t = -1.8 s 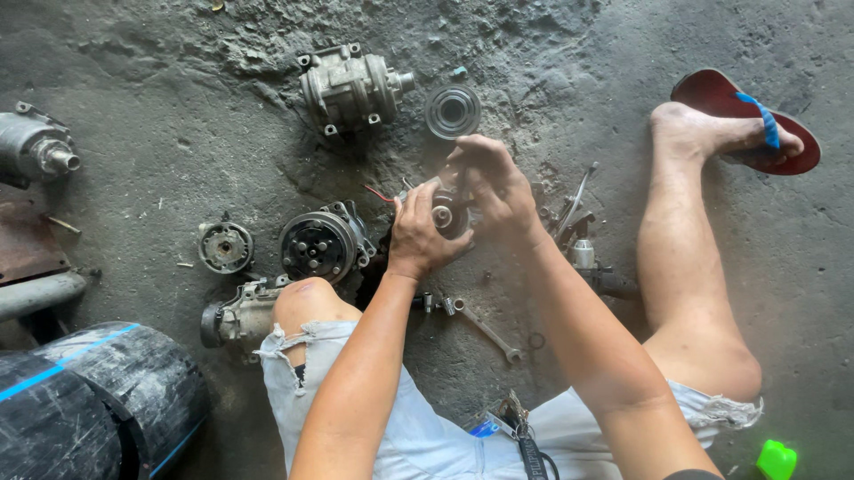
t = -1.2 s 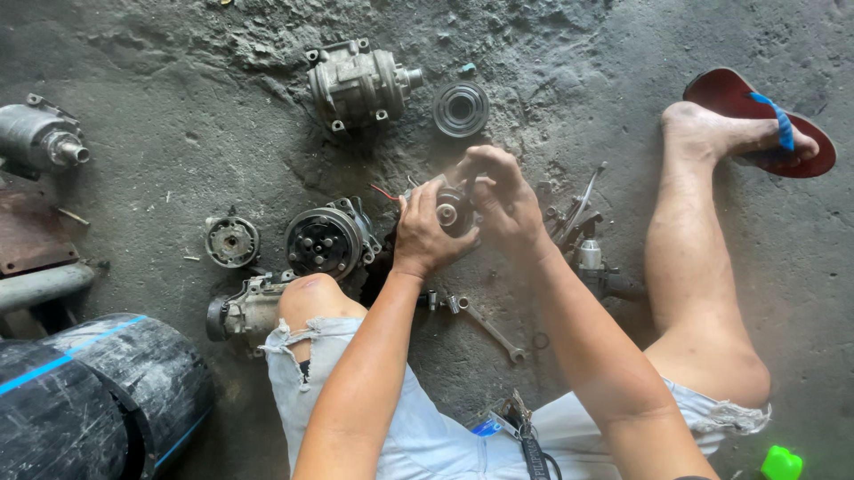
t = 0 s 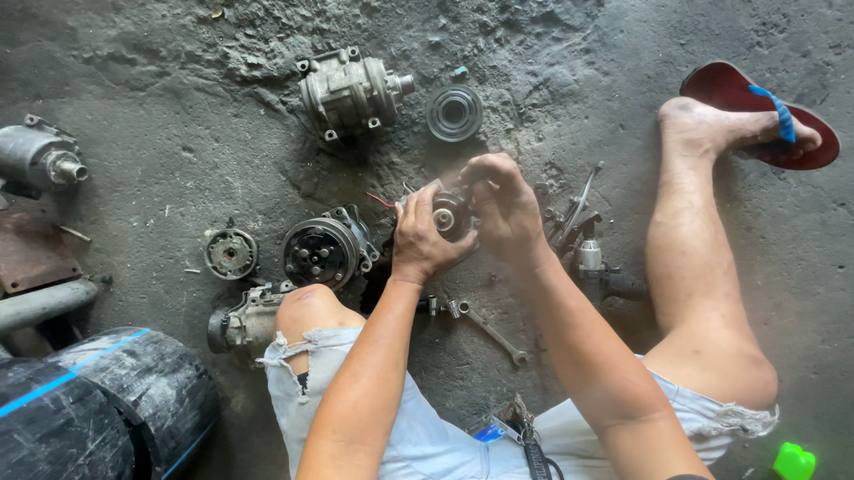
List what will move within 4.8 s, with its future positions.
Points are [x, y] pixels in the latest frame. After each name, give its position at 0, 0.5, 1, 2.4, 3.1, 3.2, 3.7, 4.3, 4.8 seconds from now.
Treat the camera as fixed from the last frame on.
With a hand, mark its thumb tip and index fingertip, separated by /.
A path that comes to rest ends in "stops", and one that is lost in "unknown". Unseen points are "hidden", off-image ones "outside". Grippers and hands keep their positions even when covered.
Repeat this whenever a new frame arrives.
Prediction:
thin dark screwdriver: hidden hidden [476, 209] [465, 192] hidden hidden hidden [478, 196] hidden
right hand: [472, 186]/[469, 170] [463, 193]/[458, 175] [466, 215]/[467, 174] [473, 181]/[464, 163] [474, 218]/[456, 195] [478, 214]/[462, 193] [481, 230]/[445, 194] [486, 211]/[480, 166] [467, 180]/[457, 160]

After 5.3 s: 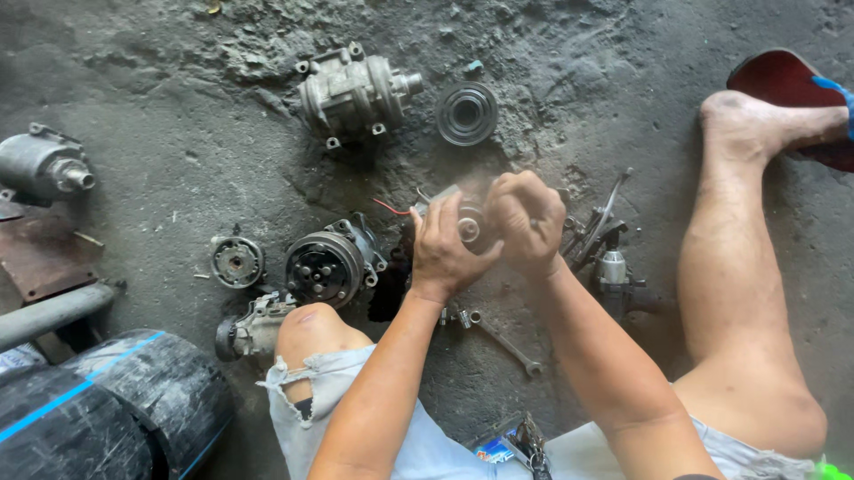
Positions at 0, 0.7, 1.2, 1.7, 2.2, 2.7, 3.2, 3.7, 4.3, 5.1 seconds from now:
metal AC compressor with red wire: [464, 227] [462, 224] [440, 213] [447, 214] [454, 216] [458, 217] [462, 216] [441, 212] [446, 210] [450, 212]
thin dark screwdriver: hidden [523, 206] [485, 173] hidden hidden hidden [489, 166] [480, 169] [469, 173] [473, 173]
left hand: [500, 242]/[460, 190] [492, 236]/[450, 185] [472, 216]/[428, 173] [483, 224]/[440, 172] [485, 229]/[445, 174] [492, 235]/[452, 178] [496, 230]/[454, 176] [479, 218]/[432, 170] [478, 211]/[434, 167] [483, 219]/[439, 170]
right hand: [505, 195]/[498, 202] [545, 214]/[539, 154] [501, 173]/[494, 105] [452, 159]/[437, 125] [462, 160]/[436, 124] [478, 152]/[459, 121] [487, 167]/[477, 131] [447, 163]/[440, 136] [453, 156]/[444, 119] [461, 145]/[452, 113]

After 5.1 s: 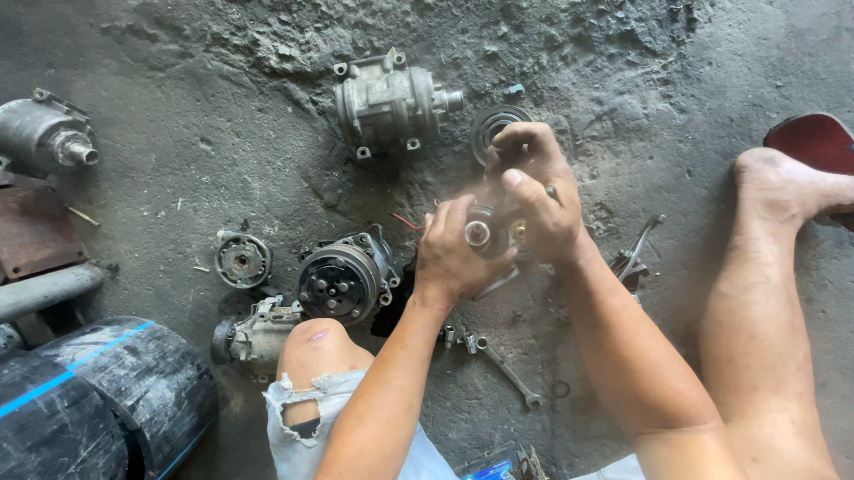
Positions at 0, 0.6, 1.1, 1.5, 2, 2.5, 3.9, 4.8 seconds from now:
metal AC compressor with red wire: [478, 237] [478, 237] [479, 232] [495, 233] [489, 251] [478, 265] [456, 249] [463, 245]
thin dark screwdriver: [518, 208] [515, 189] [519, 172] [537, 198] [593, 276] [617, 283] hidden hidden
left hand: [511, 249]/[472, 194] [511, 244]/[474, 194] [511, 242]/[474, 189] [528, 249]/[493, 194] [518, 274]/[499, 213] [494, 214]/[472, 186] [435, 225]/[419, 225] [487, 260]/[424, 238]
right hand: [510, 178]/[503, 142] [504, 153]/[502, 154] [501, 135]/[499, 141] [574, 104]/[574, 129] [627, 201]/[623, 209] [642, 260]/[635, 261] [539, 288]/[588, 265] [523, 264]/[545, 246]

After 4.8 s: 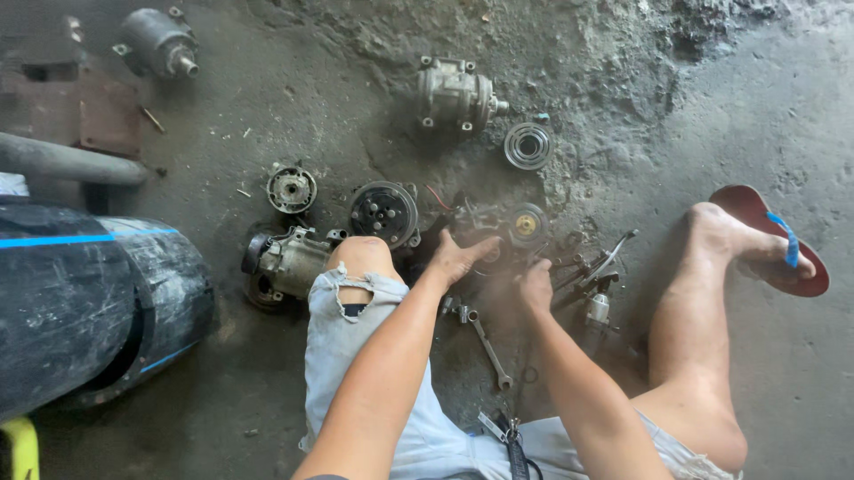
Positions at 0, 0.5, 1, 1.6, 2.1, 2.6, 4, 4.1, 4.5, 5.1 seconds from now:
metal AC compressor with red wire: [478, 233] [492, 239] [499, 256] [501, 248] [515, 246] [504, 233] [500, 235] [500, 232] [502, 231] [503, 224]
gray-handled pliers: hidden [587, 269] [582, 317] [549, 319] [544, 287] [521, 269] [512, 259] [510, 256] [507, 257] [527, 308]
left hand: [500, 243]/[442, 227] [522, 239]/[496, 228] [516, 278]/[497, 259] [465, 261]/[488, 221] [510, 268]/[524, 222] [495, 259]/[494, 203] [492, 257]/[491, 202] [490, 256]/[488, 200] [495, 256]/[495, 196] [495, 237]/[485, 207]
right hand: [520, 266]/[540, 255] [598, 260]/[587, 271] [582, 312]/[555, 306] [544, 312]/[540, 312] [542, 302]/[552, 281] [525, 298]/[528, 270] [506, 288]/[520, 263] [503, 286]/[519, 258] [498, 282]/[516, 257] [525, 320]/[535, 301]

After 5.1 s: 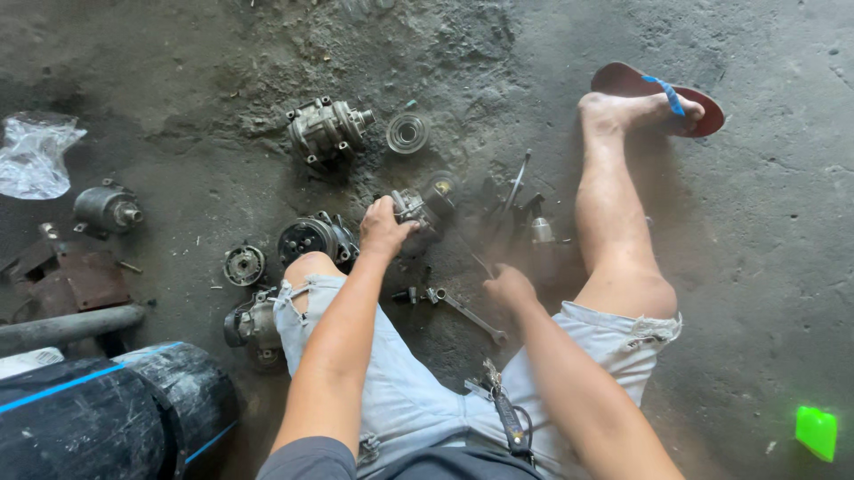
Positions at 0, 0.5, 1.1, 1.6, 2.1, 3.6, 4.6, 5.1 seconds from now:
metal AC compressor with red wire: [418, 209] [410, 210] [413, 231] [418, 235] [426, 242] [416, 239] [415, 242] [414, 235]
left hand: [418, 224]/[395, 203] [408, 230]/[382, 177] [425, 259]/[401, 206] [406, 267]/[411, 216] [408, 285]/[413, 222] [416, 268]/[405, 212] [395, 230]/[399, 215] [396, 225]/[378, 212]
right hand: [485, 279]/[491, 259] [421, 240]/[428, 220] [409, 236]/[412, 230] [427, 233]/[428, 252] [448, 226]/[442, 229] [423, 248]/[421, 239] [431, 226]/[432, 214] [406, 244]/[417, 236]

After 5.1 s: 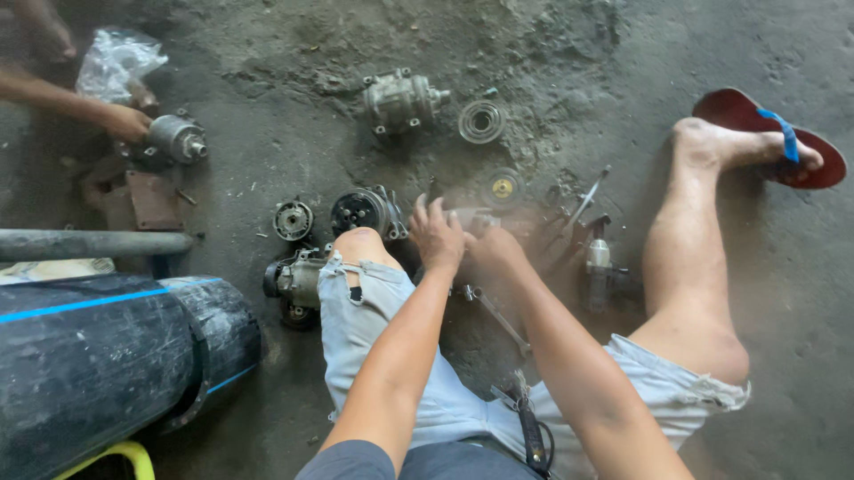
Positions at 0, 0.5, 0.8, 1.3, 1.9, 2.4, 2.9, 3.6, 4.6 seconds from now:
left hand: [454, 212]/[438, 196] [445, 208]/[431, 209] [445, 198]/[427, 192] [482, 260]/[456, 209] [443, 284]/[433, 238] [442, 266]/[431, 242] [460, 258]/[437, 211] [477, 255]/[443, 202] [468, 268]/[435, 214]
right hand: [460, 234]/[472, 229] [471, 223]/[469, 223] [476, 230]/[476, 231] [483, 249]/[486, 233] [492, 283]/[501, 276] [511, 283]/[500, 277] [515, 266]/[510, 262] [517, 219]/[517, 233] [498, 213]/[507, 208]

